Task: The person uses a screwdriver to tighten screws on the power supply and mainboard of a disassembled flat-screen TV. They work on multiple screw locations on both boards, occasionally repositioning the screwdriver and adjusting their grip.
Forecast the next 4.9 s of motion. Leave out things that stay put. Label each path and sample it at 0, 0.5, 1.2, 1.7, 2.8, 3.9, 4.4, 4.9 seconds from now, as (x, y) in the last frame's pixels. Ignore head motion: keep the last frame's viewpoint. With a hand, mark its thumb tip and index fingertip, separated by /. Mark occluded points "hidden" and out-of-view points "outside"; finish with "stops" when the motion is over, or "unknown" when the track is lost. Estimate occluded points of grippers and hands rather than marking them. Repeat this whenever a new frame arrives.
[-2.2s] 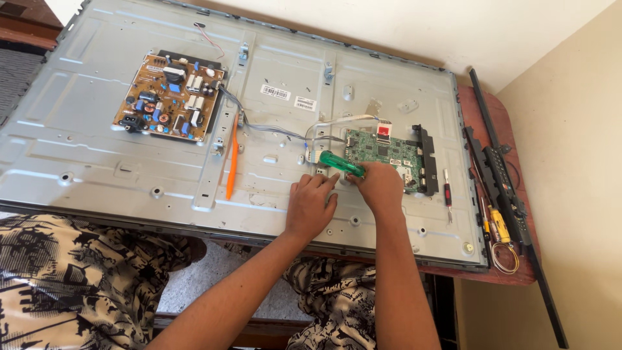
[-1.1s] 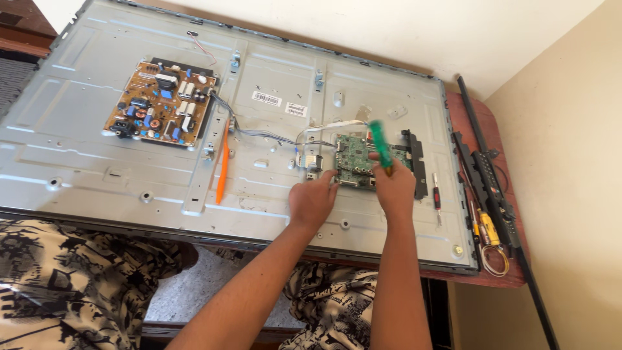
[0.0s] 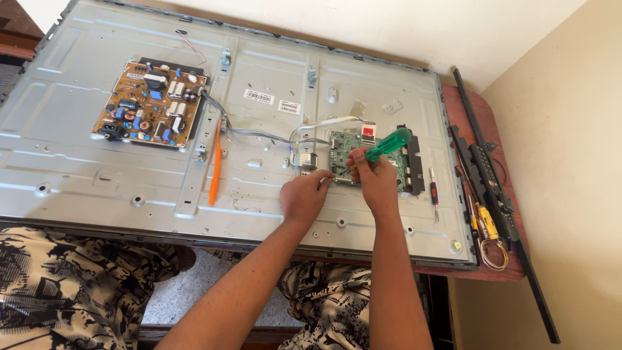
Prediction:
green-handled screwdriver with yellow shaft: (370, 157) (368, 155) (360, 151) (362, 152) (361, 148) (357, 149) stops
right hand: (357, 150)/(352, 156) (355, 151)/(350, 156) (345, 148)/(346, 150) (346, 148)/(347, 152) (348, 154)/(357, 144) (345, 154)/(354, 146) (342, 154)/(356, 147) (337, 157)/(355, 144)

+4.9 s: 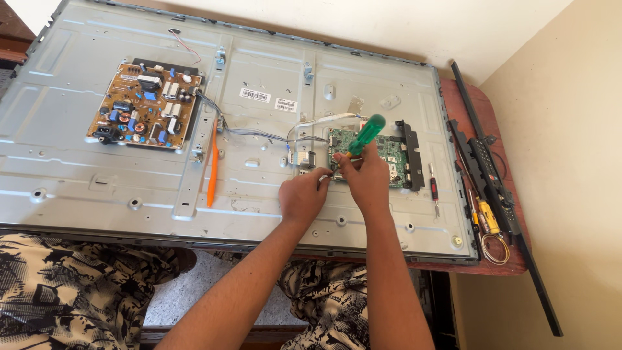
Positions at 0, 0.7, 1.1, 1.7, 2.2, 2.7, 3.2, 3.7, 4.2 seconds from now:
green-handled screwdriver with yellow shaft: (355, 149) (354, 151) (358, 147) (354, 148) (355, 139) stops
left hand: (329, 178)/(329, 175) (331, 180)/(330, 176) (330, 179)/(330, 175) (329, 178)/(330, 171) (360, 138)/(357, 113) (378, 132)/(375, 115) (373, 117)/(375, 105) (369, 111)/(371, 109) (379, 120)/(376, 108)
right hand: (335, 156)/(353, 142) (336, 155)/(358, 137) (352, 153)/(361, 129) (342, 147)/(347, 132) (342, 146)/(350, 139) (350, 147)/(362, 131) (352, 143)/(367, 122) (355, 141)/(362, 123) (354, 138)/(363, 127)

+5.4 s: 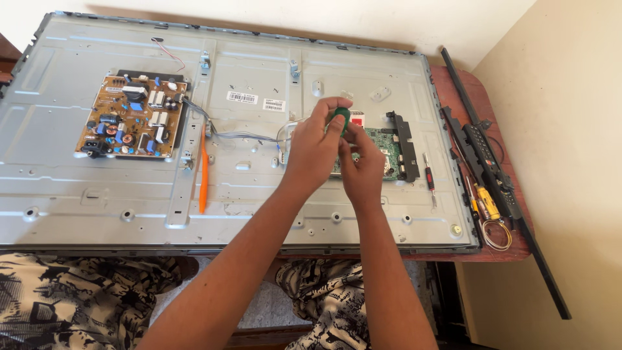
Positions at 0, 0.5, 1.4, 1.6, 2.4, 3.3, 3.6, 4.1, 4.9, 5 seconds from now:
green-handled screwdriver with yellow shaft: (339, 130) (340, 131) (333, 131) (336, 133) (573, 196) (531, 222) (549, 205) (423, 168) (420, 178) (420, 177)
left hand: (348, 118)/(349, 103) (354, 120)/(354, 106) (347, 127)/(345, 106) (346, 128)/(346, 103) (339, 225)/(341, 208) (339, 225)/(341, 213) stops
right hand: (339, 139)/(341, 124) (330, 134)/(343, 123) (328, 141)/(339, 126) (326, 143)/(331, 129) (555, 179)/(569, 184) (515, 219)/(529, 224) (523, 196)/(531, 195) (404, 171)/(411, 165) (402, 180)/(407, 173) (402, 180)/(406, 173)

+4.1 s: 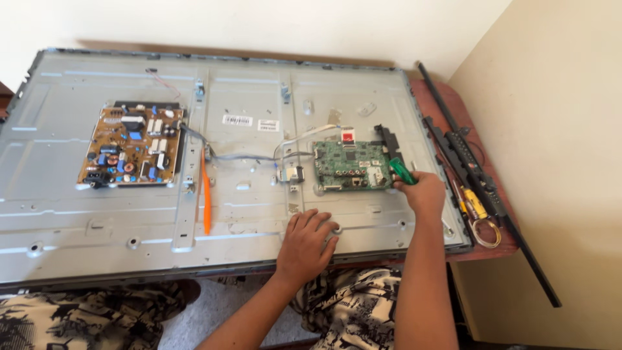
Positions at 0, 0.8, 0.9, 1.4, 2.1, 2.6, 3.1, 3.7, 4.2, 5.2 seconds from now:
green-handled screwdriver with yellow shaft: (411, 181) (409, 190) (409, 189) (409, 191) (414, 187) (410, 184) (452, 166) (428, 167) (433, 169) (437, 171)
right hand: (394, 185)/(400, 179) (392, 193)/(397, 186) (392, 193)/(396, 186) (391, 194)/(398, 187) (398, 187)/(404, 185) (397, 186)/(405, 183) (449, 155)/(455, 155) (423, 156)/(426, 161) (428, 157)/(431, 162) (434, 160)/(436, 164)

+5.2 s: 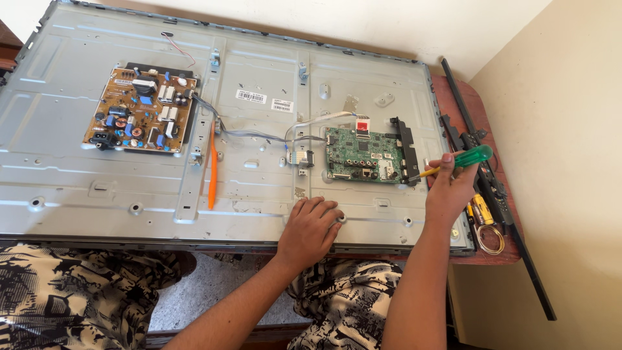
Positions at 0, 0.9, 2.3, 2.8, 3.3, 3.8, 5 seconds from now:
left hand: (337, 224)/(338, 214) (338, 224)/(339, 214) (400, 182)/(400, 169) (401, 177)/(397, 173) stops

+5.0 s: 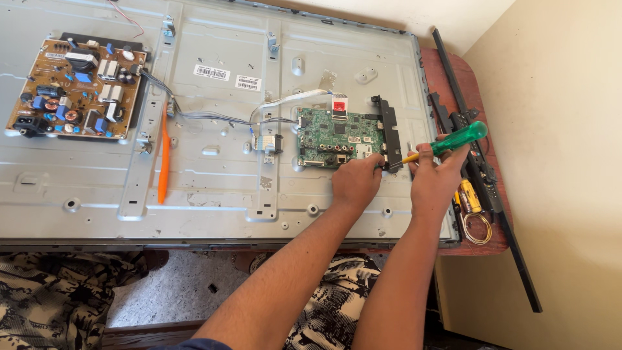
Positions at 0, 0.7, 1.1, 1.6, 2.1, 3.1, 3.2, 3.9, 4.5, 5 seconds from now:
green-handled screwdriver with yellow shaft: (435, 149) (433, 147) (428, 143) (430, 141) (427, 134) (423, 139) (424, 139) (424, 137) stops
right hand: (424, 145)/(444, 136) (420, 142)/(445, 133) (412, 137)/(437, 136) (419, 136)/(436, 133) (416, 133)/(428, 123) (407, 134)/(436, 127) (414, 136)/(434, 119) (414, 130)/(428, 131) (405, 126)/(418, 129) (406, 129)/(426, 131)

